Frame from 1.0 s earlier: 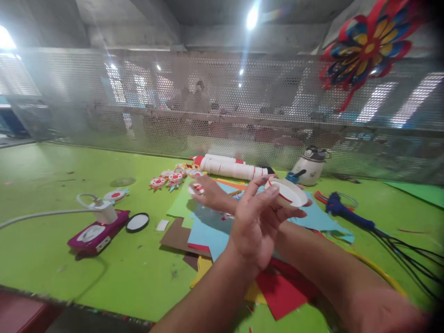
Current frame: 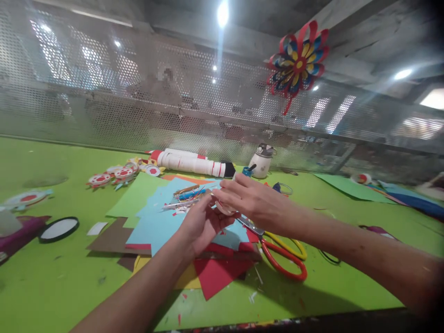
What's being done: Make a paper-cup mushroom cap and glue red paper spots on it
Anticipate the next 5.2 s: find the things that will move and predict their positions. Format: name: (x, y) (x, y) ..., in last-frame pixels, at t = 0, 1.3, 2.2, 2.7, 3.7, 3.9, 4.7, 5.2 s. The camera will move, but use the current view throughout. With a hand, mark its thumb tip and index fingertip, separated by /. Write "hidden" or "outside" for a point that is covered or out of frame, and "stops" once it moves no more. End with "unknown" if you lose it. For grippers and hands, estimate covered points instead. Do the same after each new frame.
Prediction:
white paper-cup cap piece: (223, 207) (237, 213) (202, 182) (208, 186) (213, 188) (217, 191) (229, 218) (223, 204)
white paper-cup disc with red spot: hidden (221, 180) (106, 185) (100, 202) (100, 209) stops
left hand: (219, 194)/(225, 197) (228, 200)/(244, 200) (190, 175)/(204, 170) (197, 176)/(208, 175) (202, 179)/(216, 172) (210, 185)/(219, 174) (230, 207)/(233, 205) (229, 206)/(229, 196)
right hand: (233, 202)/(215, 204) (226, 176)/(221, 176) (126, 203)/(120, 199) (100, 213)/(109, 204) (156, 181)/(157, 176) unknown

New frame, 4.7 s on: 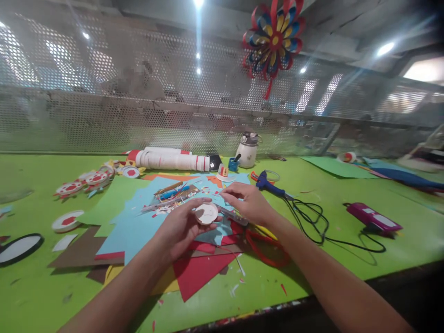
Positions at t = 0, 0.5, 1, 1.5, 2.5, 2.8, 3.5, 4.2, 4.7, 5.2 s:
white paper-cup cap piece: (206, 214) (200, 200) (198, 212) (194, 208) (201, 217) (201, 214) (201, 211) (194, 212) (197, 215) (197, 217)
blue hot glue gun: (267, 185) (267, 185) (267, 185) (267, 185) (267, 185) (264, 184) (253, 193) (231, 212) (229, 213) (228, 216)
left hand: (206, 203)/(211, 199) (205, 201)/(207, 190) (204, 212)/(205, 206) (200, 207)/(201, 202) (208, 215)/(207, 213) (207, 212)/(208, 208) (206, 209)/(208, 203) (196, 215)/(198, 205) (197, 219)/(200, 211) (197, 221)/(203, 216)
right hand: (224, 196)/(220, 199) (245, 175)/(244, 175) (243, 173)/(244, 172) (240, 168)/(241, 167) (274, 181)/(275, 177) (266, 186)/(268, 182) unknown

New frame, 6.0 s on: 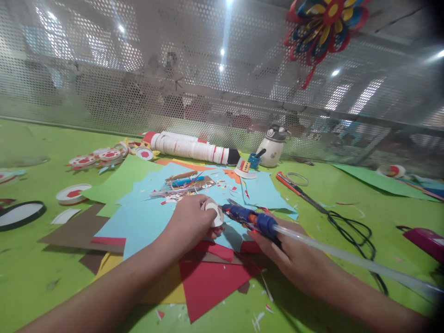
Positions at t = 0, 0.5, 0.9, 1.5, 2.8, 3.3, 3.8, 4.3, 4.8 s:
white paper-cup cap piece: (214, 214) (214, 214) (214, 214) (214, 214) (220, 213) (225, 215) (233, 227) (232, 233) (235, 231)
blue hot glue gun: (255, 220) (256, 219) (254, 223) (258, 220) (298, 185) (292, 187) (298, 192) stops
left hand: (212, 218)/(220, 213) (212, 218)/(219, 211) (211, 218)/(219, 213) (212, 217)/(220, 211) (226, 215)/(226, 207) (231, 218)/(231, 210) (235, 213)/(243, 224) (239, 223)/(249, 235) (235, 224)/(246, 233)
right hand: (255, 231)/(256, 241) (256, 230)/(256, 237) (255, 236)/(252, 240) (257, 233)/(253, 235) (297, 191)/(302, 190) (299, 187)/(298, 178) (241, 226)/(238, 224) (234, 234)/(243, 244) (245, 231)/(242, 236)

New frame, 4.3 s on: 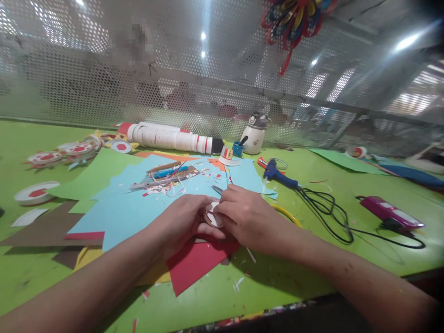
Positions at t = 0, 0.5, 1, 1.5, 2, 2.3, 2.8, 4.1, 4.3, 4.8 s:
white paper-cup cap piece: (213, 215) (215, 212) (218, 214) (221, 219) stops
left hand: (219, 204)/(228, 214) (215, 205)/(226, 212) (217, 209)/(229, 215) (224, 208)/(227, 215) (227, 208)/(233, 216) (225, 211)/(233, 216) (221, 209)/(227, 216) (222, 209)/(227, 217) (222, 210)/(228, 218) (217, 212)/(227, 214)
right hand: (216, 215)/(225, 223) (225, 211)/(222, 216) (234, 201)/(228, 206) (238, 207)/(236, 214) (233, 209)/(233, 214) (232, 208)/(232, 214) (228, 203)/(234, 212) (230, 213)/(230, 219) (230, 214)/(230, 220) (232, 205)/(234, 214)

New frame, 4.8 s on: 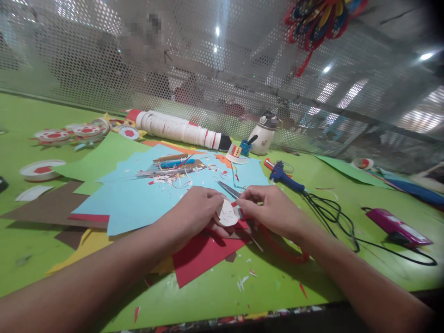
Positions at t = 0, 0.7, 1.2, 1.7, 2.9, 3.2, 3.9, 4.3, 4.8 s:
white paper-cup cap piece: (228, 214) (230, 217) (227, 210) (222, 208) (220, 201) (220, 201) (223, 205) (217, 198) (218, 201)
blue hot glue gun: (284, 176) (284, 176) (284, 176) (284, 176) (284, 176) (280, 172) (292, 163) (308, 151) (273, 186)
left hand: (226, 207)/(236, 210) (232, 204)/(235, 205) (231, 210)/(230, 196) (222, 209)/(233, 199) (227, 200)/(227, 197) (228, 198)/(225, 196) (228, 202)/(233, 201) (217, 199)/(225, 193) (216, 202)/(225, 198)
right hand: (240, 202)/(242, 211) (238, 207)/(237, 214) (238, 205)/(236, 211) (245, 192)/(241, 196) (288, 165)/(288, 169) (283, 175)/(286, 172) unknown

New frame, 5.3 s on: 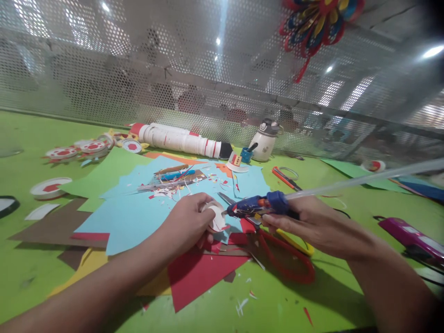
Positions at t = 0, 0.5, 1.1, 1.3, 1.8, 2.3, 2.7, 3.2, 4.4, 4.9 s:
blue hot glue gun: (262, 206) (260, 210) (259, 210) (259, 210) (260, 210) (260, 211) (266, 203) (296, 173) (297, 188) (297, 188)
left hand: (213, 219)/(223, 214) (212, 218)/(221, 213) (212, 219)/(220, 214) (212, 219)/(219, 215) (211, 220)/(220, 215) (212, 221)/(220, 214) (212, 220)/(220, 213) (216, 220)/(222, 207) (223, 219)/(227, 207) (216, 223)/(225, 210)
right hand: (265, 219)/(273, 231) (264, 225)/(258, 223) (262, 222)/(257, 222) (263, 223)/(259, 223) (263, 223)/(262, 226) (264, 223)/(260, 225) (266, 216)/(267, 220) (289, 178)/(294, 176) (234, 221)/(232, 224) (230, 222)/(231, 229)

